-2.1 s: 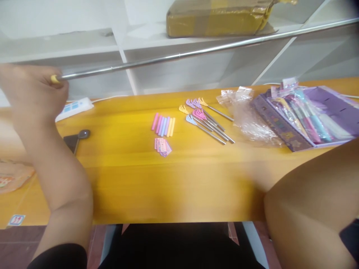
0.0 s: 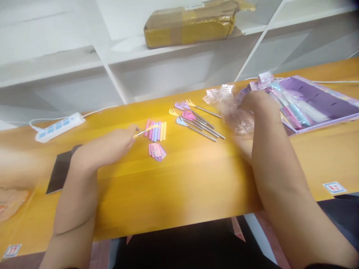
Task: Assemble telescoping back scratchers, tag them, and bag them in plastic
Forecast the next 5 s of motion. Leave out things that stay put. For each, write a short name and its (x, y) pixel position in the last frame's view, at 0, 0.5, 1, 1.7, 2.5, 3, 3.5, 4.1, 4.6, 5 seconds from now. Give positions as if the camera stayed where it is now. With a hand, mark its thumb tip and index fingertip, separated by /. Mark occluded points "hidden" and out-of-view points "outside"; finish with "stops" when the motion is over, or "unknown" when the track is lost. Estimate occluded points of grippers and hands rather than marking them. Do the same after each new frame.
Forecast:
yellow back scratcher with yellow grip: (137, 135) (149, 124) (169, 125) (166, 109) (183, 136) (175, 126) (178, 119) (176, 116) (168, 120) (142, 104)
clear plastic bag: (238, 118) (246, 84) (211, 102) (156, 129) (95, 101) (95, 105) (112, 106) (122, 104) (130, 111) (106, 98)
left hand: (133, 140)/(138, 137) (150, 134)/(156, 141) (178, 139)/(181, 138) (175, 132)/(176, 138) (110, 88)/(112, 106) (105, 85)/(116, 103) (123, 98)/(125, 101) (147, 113)/(139, 102) (163, 124)/(160, 120) (129, 96)/(126, 97)
right hand: (241, 109)/(247, 105) (257, 75)/(254, 73) (211, 83)/(198, 62) (162, 115)/(168, 122) (182, 138)/(183, 144) (173, 130)/(177, 134) (172, 120)/(181, 129) (171, 115)/(159, 88) (162, 125)/(158, 77) (174, 112)/(170, 91)

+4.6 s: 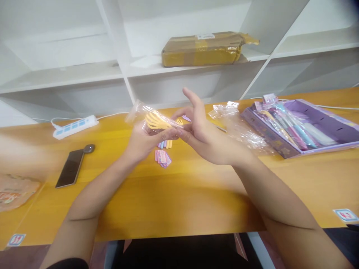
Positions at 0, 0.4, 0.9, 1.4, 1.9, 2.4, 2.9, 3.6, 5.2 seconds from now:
yellow back scratcher with yellow grip: (181, 129) (159, 113) (150, 118) (146, 115) (140, 111) (137, 107) (150, 113) (151, 116) (157, 125)
clear plastic bag: (149, 118) (132, 106) (119, 108) (121, 105) (135, 106) (133, 104) (144, 109) (144, 111) (150, 118)
left hand: (176, 131)/(172, 128) (151, 106)/(146, 106) (169, 121)/(165, 119) (165, 119)/(162, 119) (179, 135)/(178, 134) (174, 126)/(174, 133) (188, 143)/(178, 148) (189, 146)/(181, 144) (182, 156)/(177, 165)
right hand: (176, 133)/(175, 93) (186, 122)/(182, 104) (181, 125)/(174, 108) (186, 132)/(187, 126) (177, 135)/(173, 123) (187, 140)/(182, 141) (182, 132)/(185, 133) (178, 128)/(182, 129) (176, 149)/(176, 162)

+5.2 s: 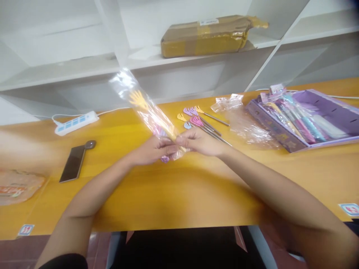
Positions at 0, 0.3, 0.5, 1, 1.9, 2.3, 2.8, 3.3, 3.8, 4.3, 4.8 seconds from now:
yellow back scratcher with yellow grip: (155, 120) (163, 157) (167, 155) (179, 165) (189, 213) (187, 211) stops
clear plastic bag: (148, 112) (160, 152) (164, 150) (177, 161) (188, 207) (186, 206) (184, 204) stops
left hand: (181, 150)/(177, 159) (178, 179)/(174, 187) (179, 177)/(178, 185) (179, 184)/(170, 190) (180, 179)/(182, 174) (179, 175)/(181, 169) (173, 163)/(175, 162) stops
right hand: (175, 143)/(175, 157) (176, 172)/(173, 187) (178, 171)/(182, 185) (175, 175)/(177, 178) (169, 171)/(163, 154) (172, 169)/(171, 157) (173, 159)/(171, 150) (175, 155)/(172, 148) (175, 156)/(172, 153) (172, 164)/(173, 152) (174, 162)/(173, 149)

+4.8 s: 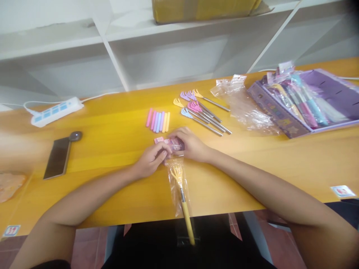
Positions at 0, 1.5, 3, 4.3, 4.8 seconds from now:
pink paper tag: (176, 144) (183, 146) (177, 140) (173, 151) (174, 155)
left hand: (167, 152)/(169, 155) (166, 150)/(174, 146) stops
right hand: (170, 152)/(168, 139) (190, 140)/(179, 145) (181, 142)/(182, 138) (181, 149)/(173, 147) (181, 152)/(174, 152)

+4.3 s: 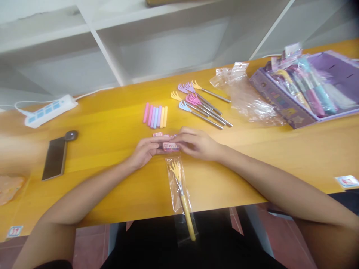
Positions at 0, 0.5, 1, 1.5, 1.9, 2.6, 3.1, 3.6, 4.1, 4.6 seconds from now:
pink paper tag: (171, 147) (172, 151) (172, 154) (172, 153) (170, 153) (169, 154) (170, 153) stops
left hand: (161, 145)/(171, 140) (161, 147)/(172, 141) (162, 149)/(172, 142) (164, 149)/(171, 138) (172, 159)/(177, 156) (173, 160)/(176, 157) (172, 159)/(176, 155) (172, 160)/(175, 153) (172, 159)/(173, 154) (169, 160)/(173, 154)
right hand: (179, 145)/(171, 143) (179, 148)/(172, 149) (177, 153)/(170, 150) (177, 146)/(175, 144) (177, 154)/(177, 153) (176, 160)/(175, 159) (173, 158)/(183, 151) (173, 161)/(183, 160) (176, 161)/(184, 160) (181, 161)/(185, 160)

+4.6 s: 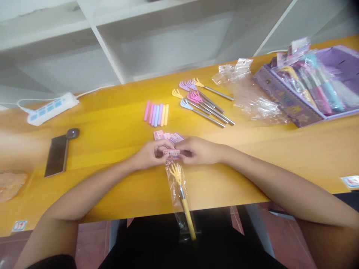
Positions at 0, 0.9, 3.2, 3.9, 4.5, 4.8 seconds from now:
yellow back scratcher with yellow grip: (183, 199) (179, 199) (315, 83) stops
clear plastic bag: (181, 196) (176, 193) (305, 80) stops
pink paper tag: (172, 154) (168, 153) (287, 53) stops
yellow back scratcher with bare metal shaft: (194, 105) (194, 105) (194, 105) (194, 105) (188, 94) (170, 123)
left hand: (170, 159)/(173, 152) (168, 158)/(170, 150) (162, 147)/(166, 152) stops
right hand: (182, 159)/(185, 159) (173, 182)/(177, 179) (349, 15)/(328, 24) (193, 104)/(199, 105) (185, 100)/(186, 100) (174, 122)/(167, 120)

